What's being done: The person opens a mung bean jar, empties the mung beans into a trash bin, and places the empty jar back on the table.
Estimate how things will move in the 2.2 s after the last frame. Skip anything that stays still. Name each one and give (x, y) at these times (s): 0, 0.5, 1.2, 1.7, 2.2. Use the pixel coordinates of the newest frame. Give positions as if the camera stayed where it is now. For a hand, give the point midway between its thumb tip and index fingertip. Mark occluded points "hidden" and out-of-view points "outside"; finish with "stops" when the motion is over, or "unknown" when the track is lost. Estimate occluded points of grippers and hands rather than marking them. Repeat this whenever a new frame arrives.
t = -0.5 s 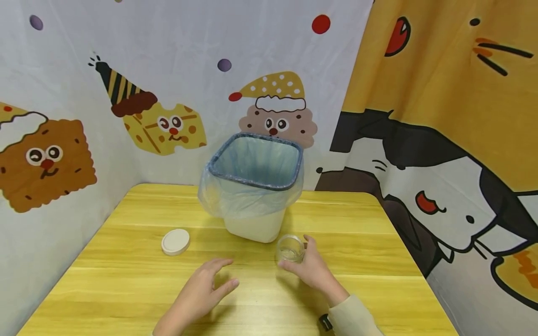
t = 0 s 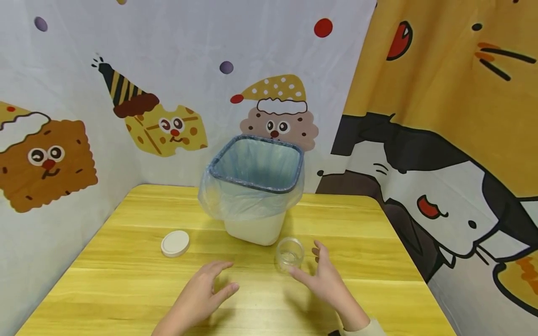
left hand: (238, 275) (236, 277) (234, 279) (224, 279) (217, 276)
right hand: (305, 254) (311, 258) (318, 266) (326, 268) (338, 271)

